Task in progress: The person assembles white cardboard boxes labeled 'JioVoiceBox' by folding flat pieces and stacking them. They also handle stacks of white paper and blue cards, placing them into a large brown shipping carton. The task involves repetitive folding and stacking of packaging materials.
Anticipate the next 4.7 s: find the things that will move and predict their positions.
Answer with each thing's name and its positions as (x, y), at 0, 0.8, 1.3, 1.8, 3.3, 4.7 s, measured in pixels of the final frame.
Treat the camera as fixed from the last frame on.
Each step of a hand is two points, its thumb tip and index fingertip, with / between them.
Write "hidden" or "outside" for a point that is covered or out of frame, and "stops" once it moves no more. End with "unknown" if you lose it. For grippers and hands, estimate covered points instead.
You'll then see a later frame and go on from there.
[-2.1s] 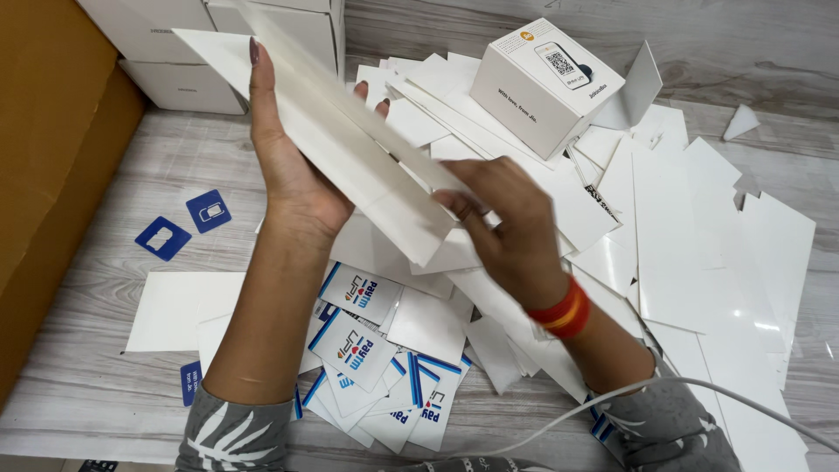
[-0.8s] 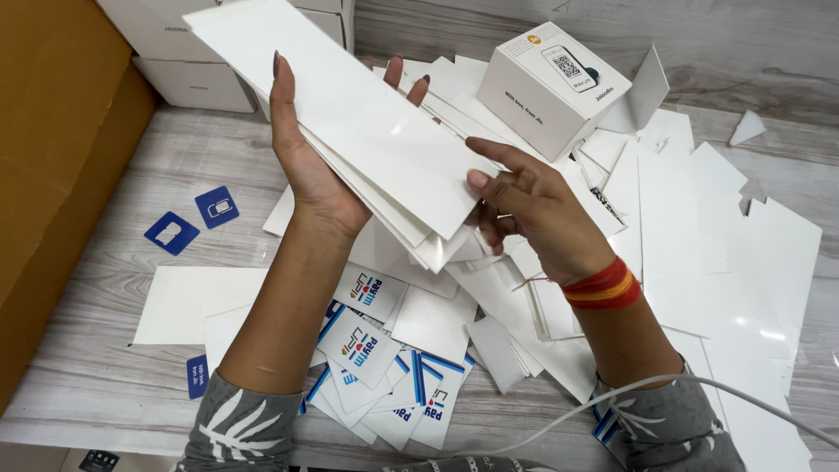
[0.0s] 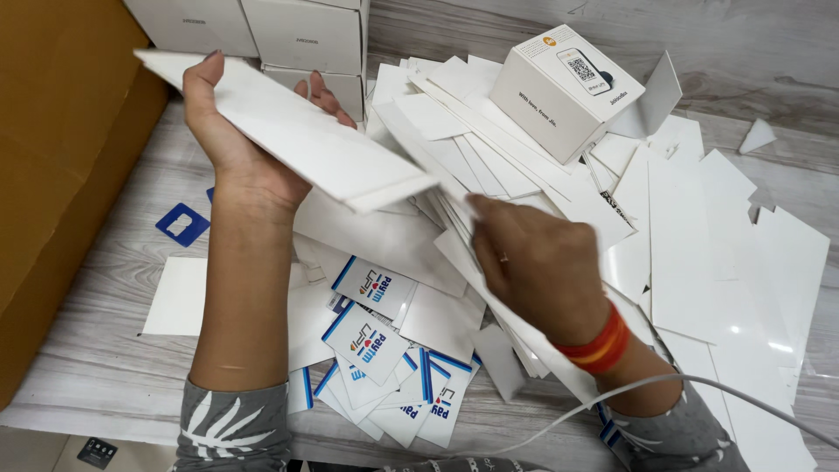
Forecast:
stack of long white sheets: (288, 131) (318, 134) (312, 139) (291, 136) (423, 176) (350, 129)
few long white sheets: hidden hidden (491, 203) (492, 180) (497, 133) hidden
left hand: (216, 63)/(295, 85) (281, 68)/(329, 82) (277, 72)/(317, 88) (251, 67)/(293, 76) (407, 103)/(449, 104) (359, 90)/(373, 49)
right hand: (483, 224)/(484, 203) (463, 243)/(518, 223) (479, 231)/(477, 232) (552, 187)/(554, 176) (543, 166)/(543, 143) (501, 236)/(539, 179)

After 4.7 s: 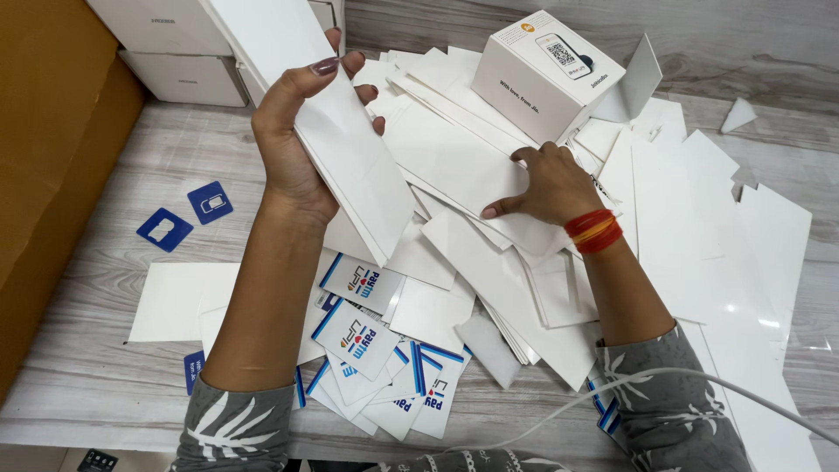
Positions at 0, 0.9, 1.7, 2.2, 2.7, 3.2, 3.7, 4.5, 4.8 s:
stack of long white sheets: (319, 118) (324, 120) (331, 209) (332, 226) (325, 234) (306, 222) (347, 196) (334, 260) (218, 291)
long white sheet: (485, 138) (524, 102) hidden hidden hidden hidden hidden hidden hidden
few long white sheets: (465, 177) (465, 177) (464, 170) (447, 109) (395, 176) hidden hidden hidden hidden
left hand: (322, 76)/(338, 35) (338, 85)/(349, 91) (302, 161)/(345, 162) (305, 185)/(354, 169) (303, 184)/(350, 172) (334, 209)/(366, 161) (390, 294)/(396, 187) (386, 260)/(378, 229) (317, 258)/(322, 211)
right hand: (484, 222)/(520, 164) (552, 124)/(560, 109) (492, 196)/(516, 162) (509, 151)/(493, 139) (425, 201)/(443, 183) (364, 284)/(378, 221) (366, 309)/(463, 133) (344, 224)/(392, 185) (409, 266)/(369, 196)

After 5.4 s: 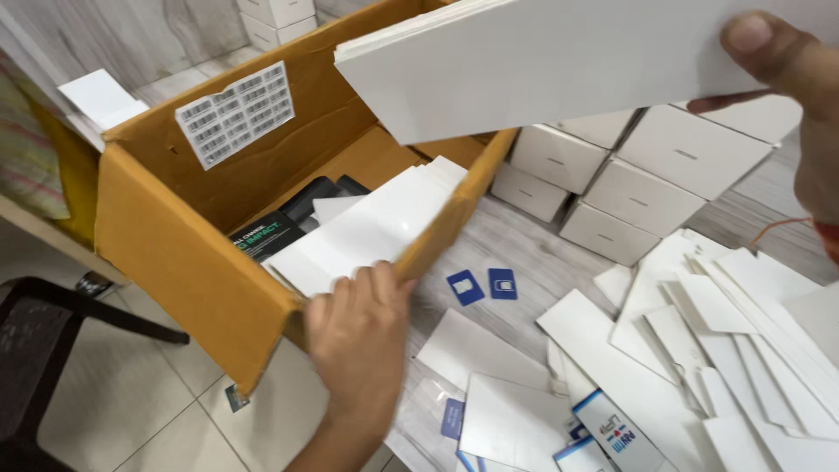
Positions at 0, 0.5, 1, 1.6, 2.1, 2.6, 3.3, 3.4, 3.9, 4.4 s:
stack of long white sheets: (577, 63) (349, 227) (371, 210) (371, 210) hidden hidden hidden hidden hidden hidden
left hand: (414, 279)/(382, 287) (381, 275)/(381, 296) (423, 249)/(394, 282) (398, 233)/(350, 264) (465, 315)/(437, 276) outside/(675, 402) outside/(797, 446) outside/(835, 461) outside outside
right hand: (734, 65)/(707, 62) (429, 185)/(445, 188) (472, 141)/(480, 132) (746, 234)/(766, 227) (804, 471)/(806, 410) outside outside outside outside outside

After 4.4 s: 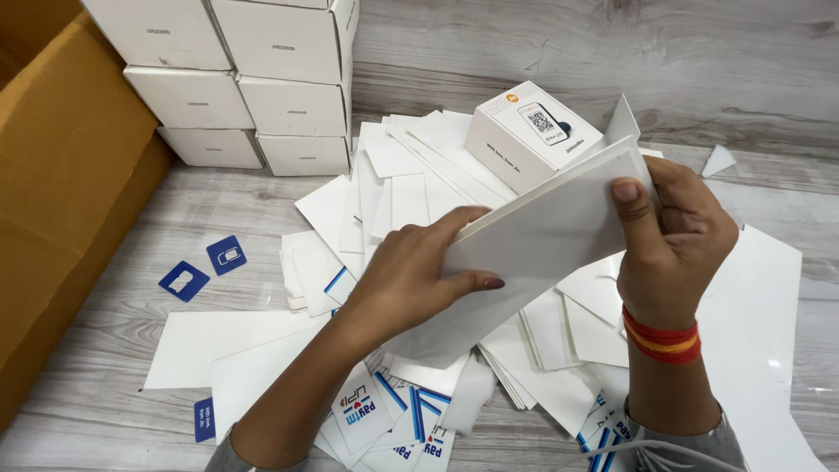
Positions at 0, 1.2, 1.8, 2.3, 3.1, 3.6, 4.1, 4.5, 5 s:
stack of long white sheets: (518, 256) (421, 161) (385, 157) (333, 142) (340, 142) (326, 134) (361, 165) (384, 178) (384, 176)
few long white sheets: hidden hidden hidden (473, 177) (473, 172) (498, 194) (486, 146) (422, 172) (421, 169)
left hand: (500, 285)/(487, 228) (445, 186)/(417, 157) (415, 170)/(384, 145) (352, 147)/(318, 125) (361, 154)/(330, 127) (352, 152)/(321, 124) (380, 178)/(357, 156) (392, 186)/(386, 165) (419, 193)/(417, 189)
right hand: (626, 180)/(625, 168) (451, 295)/(483, 171) (450, 306)/(492, 176) (478, 224)/(506, 191) (499, 192)/(493, 165) (539, 198)/(532, 170) (529, 195)/(526, 187) (472, 239)/(507, 239) (440, 258)/(462, 244)

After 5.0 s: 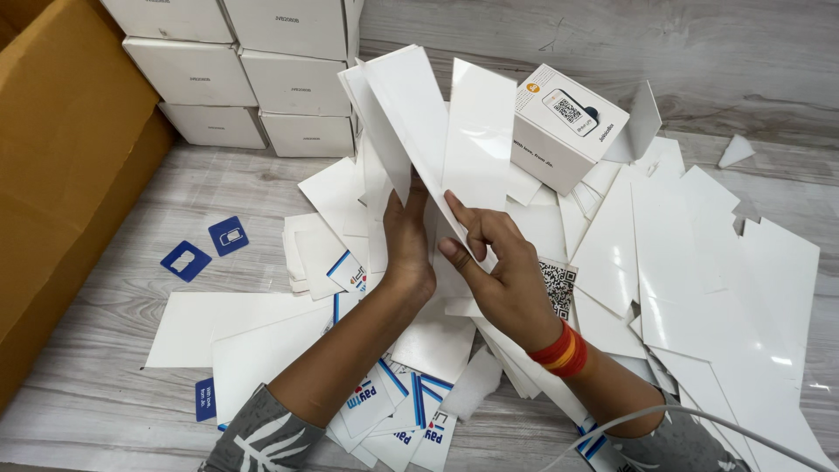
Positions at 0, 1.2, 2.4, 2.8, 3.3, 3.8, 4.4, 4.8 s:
stack of long white sheets: (387, 157) (398, 154) (312, 267) (315, 263) (315, 263) (312, 269) (287, 261) (290, 270)
few long white sheets: hidden hidden hidden hidden (435, 190) (420, 144) (411, 162) (402, 159)
long white sheet: hidden hidden (453, 152) (453, 152) (453, 152) (425, 110) (396, 68) (391, 64)
left hand: (424, 175)/(421, 172) (410, 155)/(388, 134) (308, 251)/(300, 229) (310, 248)/(300, 233) (319, 253)/(304, 237) (315, 255)/(302, 239) (276, 244)/(260, 234) (274, 249)/(261, 243)
right hand: (445, 243)/(467, 229) (488, 183)/(498, 153) (386, 229)/(390, 170) (356, 244)/(358, 226) (406, 225)/(439, 179) (468, 154)/(465, 154) (515, 123)/(512, 114) (517, 118)/(518, 108)

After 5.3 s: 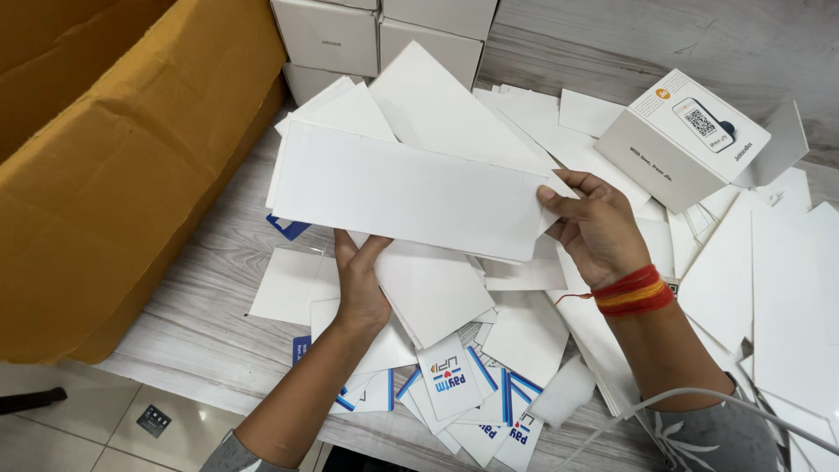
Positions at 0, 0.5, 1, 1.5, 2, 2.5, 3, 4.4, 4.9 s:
stack of long white sheets: (400, 249) (383, 246) (376, 224) (385, 232) (400, 245) (395, 243) (379, 241) (381, 228) (400, 241)
few long white sheets: (409, 193) (371, 194) hidden hidden hidden hidden hidden hidden hidden
long white sheet: (452, 118) (490, 200) (476, 141) hidden hidden hidden hidden hidden hidden
few long white sheets: hidden hidden hidden (506, 192) (513, 169) (506, 125) (394, 239) hidden hidden
left hand: (389, 234)/(364, 201) (335, 209)/(344, 188) (333, 209)/(352, 189) (365, 214)/(357, 201) (400, 235)/(376, 208) (363, 215)/(361, 204) (367, 207)/(353, 200) (374, 208)/(354, 196) (387, 213)/(376, 205)
right hand: (546, 193)/(548, 176) (529, 201)/(540, 176) (561, 182)/(574, 162) (450, 289)/(462, 246) (533, 227)/(501, 182) (625, 147)/(623, 123) (458, 266)/(472, 247) (433, 290)/(459, 222) (524, 196)/(566, 169)

